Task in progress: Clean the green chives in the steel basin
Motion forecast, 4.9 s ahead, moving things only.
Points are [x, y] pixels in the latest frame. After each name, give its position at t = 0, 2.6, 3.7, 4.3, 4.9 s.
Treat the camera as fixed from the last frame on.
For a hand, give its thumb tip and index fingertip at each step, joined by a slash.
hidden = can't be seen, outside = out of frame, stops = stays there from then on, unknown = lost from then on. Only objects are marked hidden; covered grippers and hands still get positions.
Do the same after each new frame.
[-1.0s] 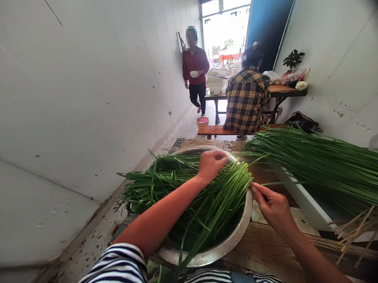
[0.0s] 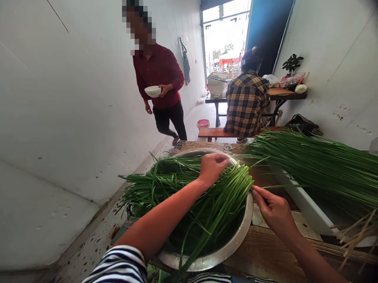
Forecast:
left hand: [229, 161]/[231, 160] [242, 170]/[233, 178] [217, 161]/[217, 161] [224, 162]/[225, 161] [226, 162]/[228, 162]

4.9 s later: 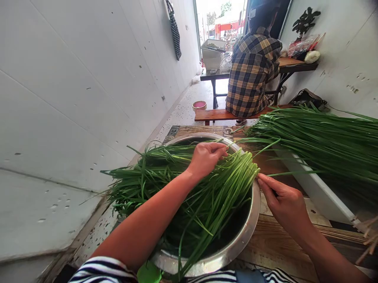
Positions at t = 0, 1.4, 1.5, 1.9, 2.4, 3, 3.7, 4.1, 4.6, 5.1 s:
left hand: [228, 149]/[230, 149] [213, 143]/[215, 140] [212, 146]/[213, 143] [215, 145]/[218, 144] [226, 146]/[227, 149] [229, 144]/[233, 145] [236, 153]/[237, 156] [232, 153]/[231, 158] [221, 148]/[223, 146] [223, 147]/[228, 146]
right hand: [259, 183]/[253, 175] [259, 184]/[253, 176] [259, 184]/[254, 176] [260, 183]/[252, 176] [259, 184]/[252, 175] [268, 170]/[265, 151] [270, 150]/[264, 156] [292, 151]/[281, 166] [264, 186]/[257, 184] [264, 190]/[257, 177]

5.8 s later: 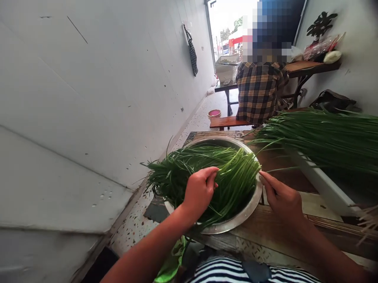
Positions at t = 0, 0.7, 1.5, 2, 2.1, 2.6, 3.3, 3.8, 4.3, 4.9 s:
single green chive stalk: hidden hidden hidden hidden hidden [199, 170] [169, 183] [224, 154] [218, 155] [225, 153]
left hand: [216, 173]/[220, 169] [197, 148]/[208, 142] unknown

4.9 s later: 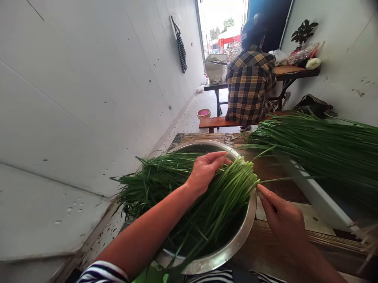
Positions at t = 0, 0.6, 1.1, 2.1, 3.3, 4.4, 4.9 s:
left hand: [227, 157]/[229, 154] [228, 157]/[230, 154] [228, 158]/[231, 155] [224, 152]/[227, 152] [231, 159]/[231, 154] [211, 173]/[216, 175] [210, 181]/[213, 180]

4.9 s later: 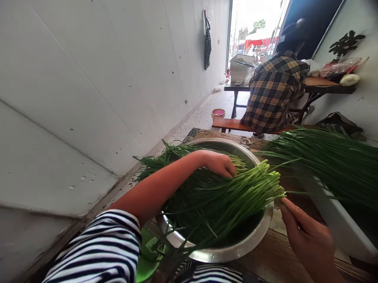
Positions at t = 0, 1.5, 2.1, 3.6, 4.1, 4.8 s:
left hand: [229, 180]/[232, 179] [252, 156]/[250, 160] [254, 160]/[255, 159] stops

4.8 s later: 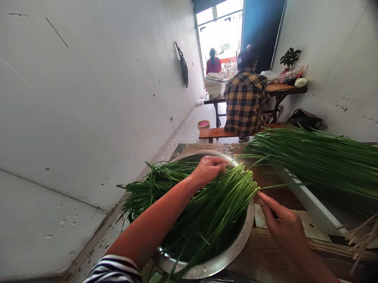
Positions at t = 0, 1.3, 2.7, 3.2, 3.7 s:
bunch of green chives on a bamboo skewer: [227, 199] [224, 202] [217, 140] [208, 64] [264, 167]
left hand: [227, 165]/[231, 165] [240, 170]/[227, 179] [185, 199]/[187, 197] [141, 137]/[134, 99] [271, 201]/[275, 202]

